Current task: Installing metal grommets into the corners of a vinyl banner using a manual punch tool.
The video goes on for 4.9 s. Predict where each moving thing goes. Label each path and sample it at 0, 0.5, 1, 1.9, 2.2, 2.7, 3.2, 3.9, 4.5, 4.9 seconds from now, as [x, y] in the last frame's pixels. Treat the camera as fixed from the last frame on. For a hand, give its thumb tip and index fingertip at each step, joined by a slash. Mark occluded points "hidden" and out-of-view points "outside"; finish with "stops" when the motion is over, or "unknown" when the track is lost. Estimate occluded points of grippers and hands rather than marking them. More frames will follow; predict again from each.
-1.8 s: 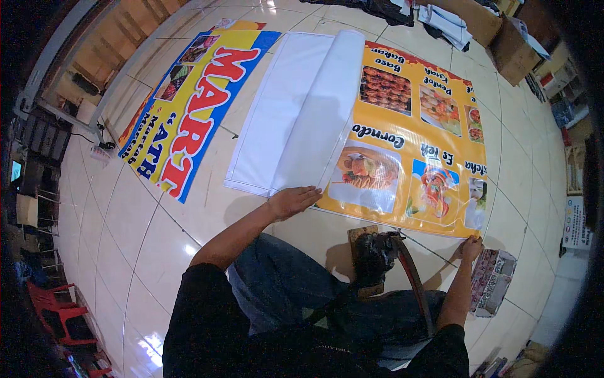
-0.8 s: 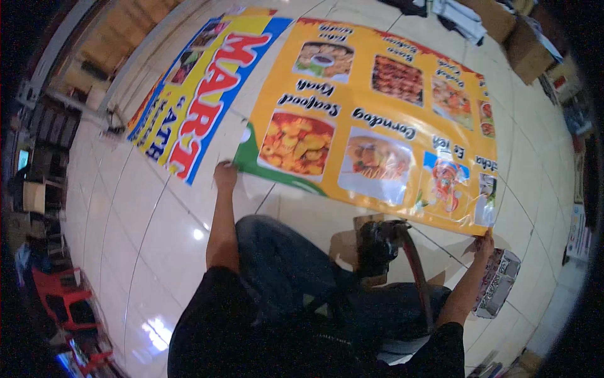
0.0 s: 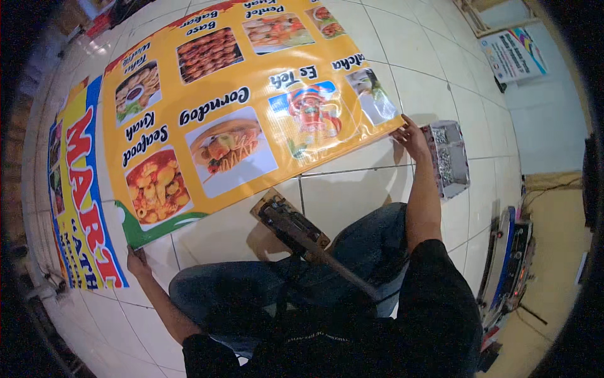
yellow food menu vinyl banner: [222, 94] [220, 93] [223, 92] [224, 89] [223, 87] [242, 43] [275, 27] [274, 28] [269, 30] [269, 30]
black lever grommet press on wooden base: [294, 229] [294, 229] [294, 229] [294, 229] [294, 229] [294, 229] [283, 198] [287, 204] stops
divided cardboard box of grommets: [447, 159] [447, 159] [447, 159] [447, 159] [447, 159] [447, 159] [447, 159] [436, 145] [402, 145] [401, 153]
left hand: [129, 246]/[133, 242] [132, 244]/[133, 241] [133, 243]/[134, 242] [130, 239]/[133, 235] [131, 241]/[133, 237] [170, 197]/[174, 197] [252, 167]/[251, 163] [246, 170]/[250, 173] [235, 179]/[238, 179] [234, 179]/[232, 177]
right hand: [401, 126]/[400, 117] [400, 121]/[402, 118] [397, 118]/[403, 117] [401, 118]/[405, 110] [403, 126]/[397, 131] [349, 113]/[349, 106] [279, 224]/[285, 189] [424, 160]/[430, 150] [405, 167]/[406, 160] [421, 144]/[418, 146]

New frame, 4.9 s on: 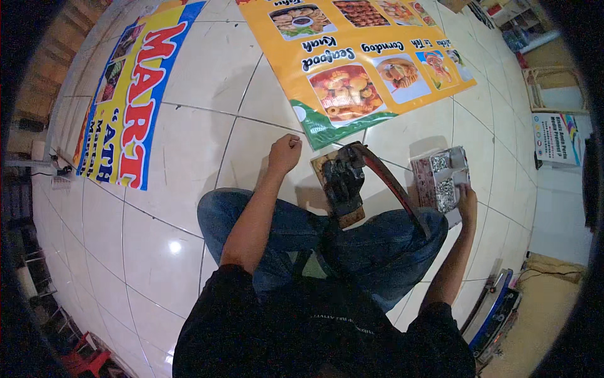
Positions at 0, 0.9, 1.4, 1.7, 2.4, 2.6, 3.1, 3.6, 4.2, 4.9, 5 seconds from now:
black lever grommet press on wooden base: [343, 181] [343, 181] [347, 174] [332, 153] stops
divided cardboard box of grommets: [442, 182] [435, 178] [435, 178] [435, 178] [432, 169] [426, 157] [428, 151] stops
left hand: [299, 144]/[296, 142] [317, 150]/[316, 139] [319, 132]/[317, 130] [315, 136]/[313, 133] [318, 145]/[317, 143] [318, 146]/[317, 143] [313, 149]/[314, 142] [315, 147]/[314, 142] [321, 149]/[318, 144] stops
right hand: [459, 184]/[455, 185] [356, 167]/[353, 158] [348, 171]/[353, 165] [335, 150]/[339, 145] [407, 162]/[408, 161] [402, 164]/[402, 160] [413, 160]/[414, 160] [413, 162]/[412, 161] [341, 139]/[341, 133] [341, 123]/[336, 120] [340, 124]/[335, 121]

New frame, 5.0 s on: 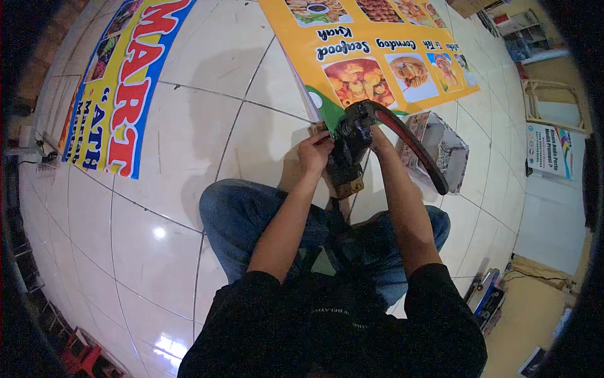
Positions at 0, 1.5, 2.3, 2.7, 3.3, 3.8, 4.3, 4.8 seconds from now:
yellow food menu vinyl banner: [389, 33] [394, 35] [410, 43] [410, 43] [394, 34] [389, 34] stops
left hand: [331, 141]/[329, 134] [328, 141]/[321, 137] [412, 134]/[415, 103] [414, 131]/[410, 98] [314, 122]/[320, 119] [301, 106]/[288, 95] [280, 106]/[276, 102] [291, 103]/[286, 99]
right hand: [352, 118]/[345, 114] [403, 166]/[400, 157] [466, 173]/[480, 169] [397, 166]/[402, 156] [448, 146]/[435, 148] [437, 177]/[438, 176] stops

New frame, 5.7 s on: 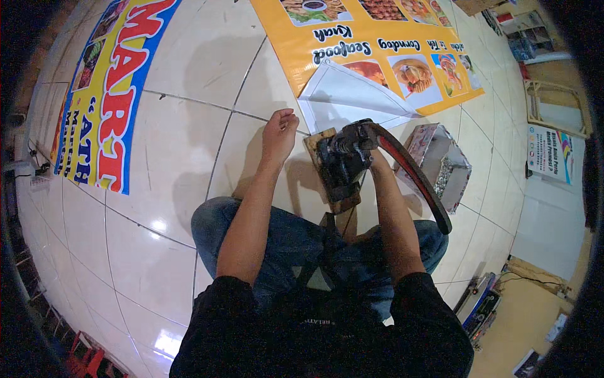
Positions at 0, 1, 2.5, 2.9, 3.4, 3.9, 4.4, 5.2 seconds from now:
black lever grommet press on wooden base: [343, 163] [350, 188] [342, 165] stops
left hand: [296, 118]/[292, 113] [313, 132]/[312, 132] [323, 132]/[322, 133] [318, 129]/[315, 128] [313, 131]/[313, 124] [319, 133]/[311, 127] [324, 145]/[325, 143] [326, 147]/[322, 144]
right hand: [346, 143]/[344, 127] [343, 188]/[350, 174] [373, 153]/[365, 140] [380, 150]/[383, 143] [351, 149]/[351, 140] [338, 157]/[339, 131] [426, 156]/[426, 147] [415, 164]/[412, 159]

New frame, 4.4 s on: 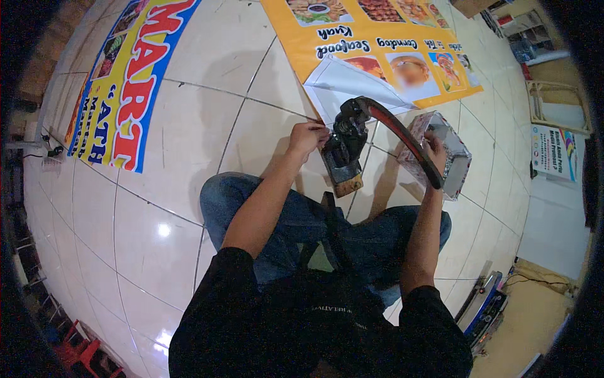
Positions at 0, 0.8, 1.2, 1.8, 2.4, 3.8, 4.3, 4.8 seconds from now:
right hand: [424, 142]/[424, 135] [415, 154]/[413, 150] [415, 150]/[417, 145] [417, 162]/[417, 155] [424, 153]/[424, 148] [346, 123]/[344, 122] [382, 105]/[368, 108] [395, 156]/[397, 150]

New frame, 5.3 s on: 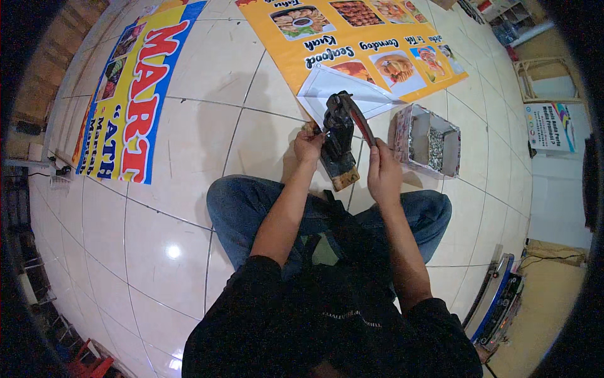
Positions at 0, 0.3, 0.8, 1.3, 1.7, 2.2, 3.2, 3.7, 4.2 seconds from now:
yellow food menu vinyl banner: [371, 35] [375, 35] [375, 35] [375, 35] [375, 35] [375, 35] [384, 35] stops
black lever grommet press on wooden base: [338, 140] [342, 137] [333, 128] [330, 123] [331, 140] [327, 147] [423, 167] stops
left hand: [324, 136]/[316, 133] [362, 113]/[353, 102] [394, 114]/[388, 83] [390, 114]/[382, 84] [319, 99]/[314, 88] [288, 121]/[287, 119] [303, 122]/[295, 112] [298, 78]/[305, 82] [250, 72]/[255, 72]
right hand: [374, 149]/[376, 141] [394, 156]/[397, 143] [404, 139]/[416, 133] [381, 146]/[389, 139] [388, 140]/[379, 141] [339, 149]/[335, 127] [362, 147]/[359, 145] [372, 129]/[372, 130] [392, 115]/[388, 116]

